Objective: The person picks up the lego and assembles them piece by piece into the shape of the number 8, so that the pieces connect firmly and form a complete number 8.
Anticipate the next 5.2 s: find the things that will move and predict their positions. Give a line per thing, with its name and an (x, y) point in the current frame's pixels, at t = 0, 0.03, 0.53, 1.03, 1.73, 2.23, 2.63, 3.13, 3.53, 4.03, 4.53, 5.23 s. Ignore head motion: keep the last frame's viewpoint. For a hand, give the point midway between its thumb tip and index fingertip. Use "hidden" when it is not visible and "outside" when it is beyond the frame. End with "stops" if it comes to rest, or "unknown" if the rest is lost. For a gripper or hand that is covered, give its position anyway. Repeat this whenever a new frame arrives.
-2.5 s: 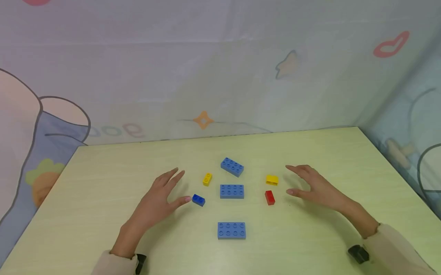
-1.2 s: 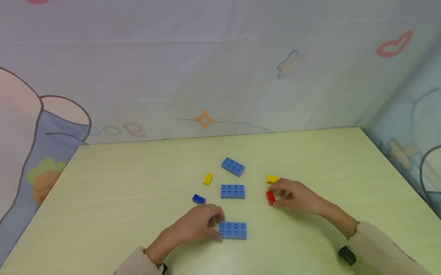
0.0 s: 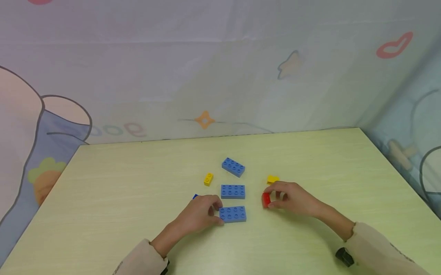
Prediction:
small red lego brick: (266, 199) (265, 199) (249, 207) (243, 209) stops
small dark blue lego brick: (195, 196) (195, 196) (195, 196) (195, 196) (195, 196) (195, 196) (195, 196) (195, 196) (197, 198) (199, 200) (200, 202) (203, 207)
left hand: (221, 211) (221, 211) (221, 211) (221, 211) (222, 211) (222, 211) (222, 211) (222, 211) (217, 203) (204, 194) (199, 197) (202, 201)
right hand: (263, 197) (262, 197) (245, 204) (239, 207) stops

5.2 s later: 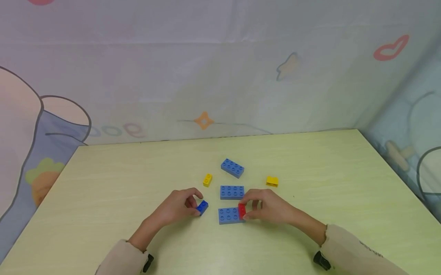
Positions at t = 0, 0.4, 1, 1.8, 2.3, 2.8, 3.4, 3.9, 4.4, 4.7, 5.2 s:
small dark blue lego brick: (202, 207) (204, 208) (204, 208) (207, 209) (216, 209) (219, 209) stops
left hand: (201, 202) (204, 202) (205, 203) (207, 205) (217, 206) (220, 205) (221, 207) stops

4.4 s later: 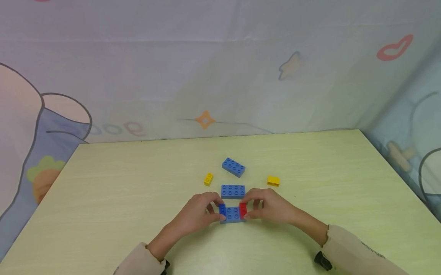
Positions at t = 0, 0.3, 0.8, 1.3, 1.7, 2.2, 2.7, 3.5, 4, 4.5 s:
light blue 2x4 lego brick: (233, 192) (233, 192) (233, 192) (233, 192) (233, 192) (233, 192) (233, 192) (235, 192) (241, 191) (236, 202)

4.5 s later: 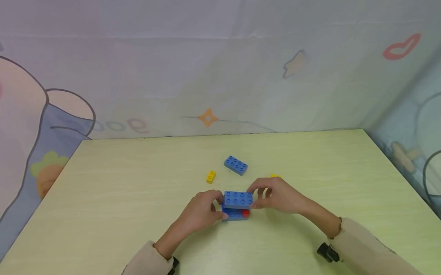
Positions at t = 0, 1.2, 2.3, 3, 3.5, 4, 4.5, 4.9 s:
right hand: (246, 196) (243, 201) (244, 200) (265, 178) (271, 176) (272, 177) (270, 179) (270, 182)

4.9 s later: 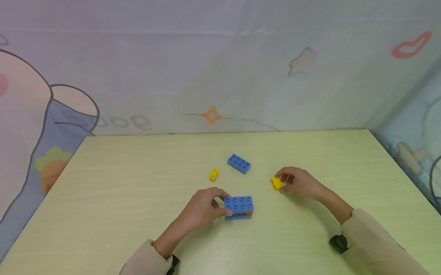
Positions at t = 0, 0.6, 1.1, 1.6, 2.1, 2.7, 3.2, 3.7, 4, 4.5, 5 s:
small yellow lego brick: (277, 183) (272, 183) (257, 191) (252, 198) stops
right hand: (273, 181) (268, 182) (252, 189) (247, 195) stops

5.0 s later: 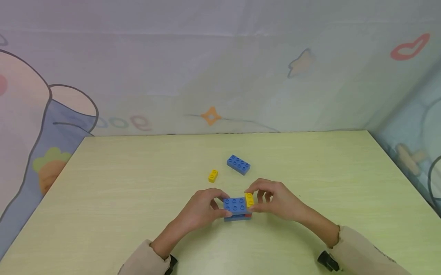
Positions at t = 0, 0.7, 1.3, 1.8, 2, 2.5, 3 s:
left hand: (228, 202) (220, 191) (209, 174) stops

